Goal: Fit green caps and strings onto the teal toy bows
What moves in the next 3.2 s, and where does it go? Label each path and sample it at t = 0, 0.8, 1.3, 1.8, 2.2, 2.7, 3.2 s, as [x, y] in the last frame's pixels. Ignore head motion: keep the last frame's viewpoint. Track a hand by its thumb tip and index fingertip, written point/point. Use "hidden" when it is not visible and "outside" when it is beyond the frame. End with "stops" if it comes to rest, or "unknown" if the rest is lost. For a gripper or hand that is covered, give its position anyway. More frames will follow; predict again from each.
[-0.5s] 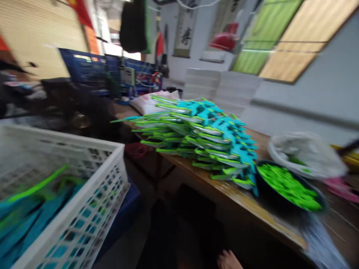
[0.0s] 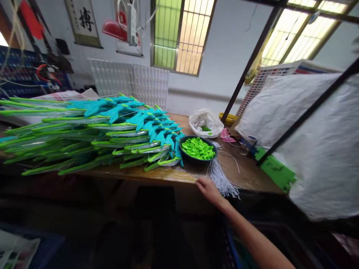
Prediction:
teal toy bow with green tips: hidden [91, 196] [83, 223] [58, 245] [91, 221] [84, 231] [84, 236]
small green plastic cap: hidden hidden hidden [198, 148] [157, 169] [90, 230] [94, 231]
right hand: [194, 185]/[195, 185] [200, 174]/[199, 177] [193, 152]/[196, 151] [192, 146]/[194, 145] [156, 171]/[161, 165] [93, 235]/[99, 228] [96, 231]/[103, 222]

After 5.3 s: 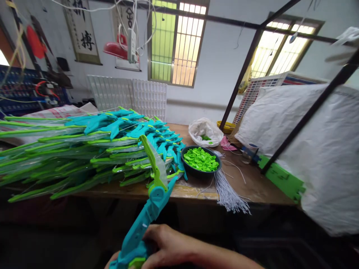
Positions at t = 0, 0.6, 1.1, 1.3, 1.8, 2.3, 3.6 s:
teal toy bow with green tips: [132, 256] outside outside outside outside outside outside
small green plastic cap: hidden hidden [173, 170] [114, 255] outside outside outside
right hand: outside/[139, 245] [195, 161]/[198, 161] [168, 180]/[167, 175] [123, 246]/[120, 242] outside outside outside

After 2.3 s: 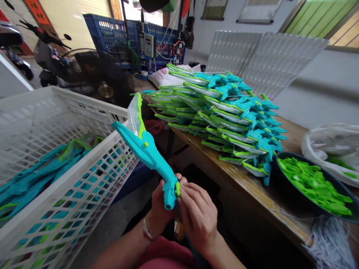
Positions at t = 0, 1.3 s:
right hand: [183, 199]/[176, 191] [163, 208]/[177, 189]

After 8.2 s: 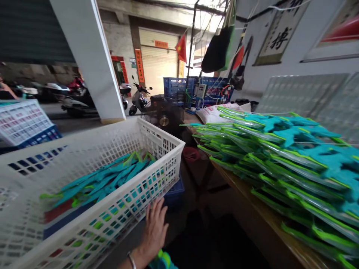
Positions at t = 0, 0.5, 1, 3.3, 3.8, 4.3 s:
teal toy bow with green tips: [163, 262] [166, 234] outside outside [209, 256] [211, 262]
white string: hidden hidden [266, 267] [239, 267] [225, 254] [233, 242]
left hand: [163, 224]/[168, 209] [167, 204]/[169, 212] [187, 213]/[200, 233] [219, 252]/[228, 247] [223, 258]/[219, 268] [229, 266]/outside

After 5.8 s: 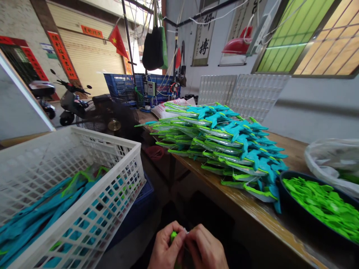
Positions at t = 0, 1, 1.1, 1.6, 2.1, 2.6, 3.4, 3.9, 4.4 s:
teal toy bow with green tips: [174, 239] [170, 245] [170, 245] [169, 244] [169, 243] [170, 242] [168, 244] stops
white string: [185, 232] hidden hidden [185, 241] hidden hidden [187, 242] [188, 242] hidden
left hand: [186, 229]/[184, 242] [183, 236]/[182, 243] [183, 237]/[180, 246] [183, 234]/[181, 245] [183, 238]/[181, 243] [185, 236]/[184, 243] [186, 239]/[185, 244] [185, 238]/[185, 244] [181, 239]/[181, 241]
right hand: [189, 236]/[188, 247] [188, 244]/[185, 251] [187, 244]/[185, 252] [188, 241]/[189, 248] stops

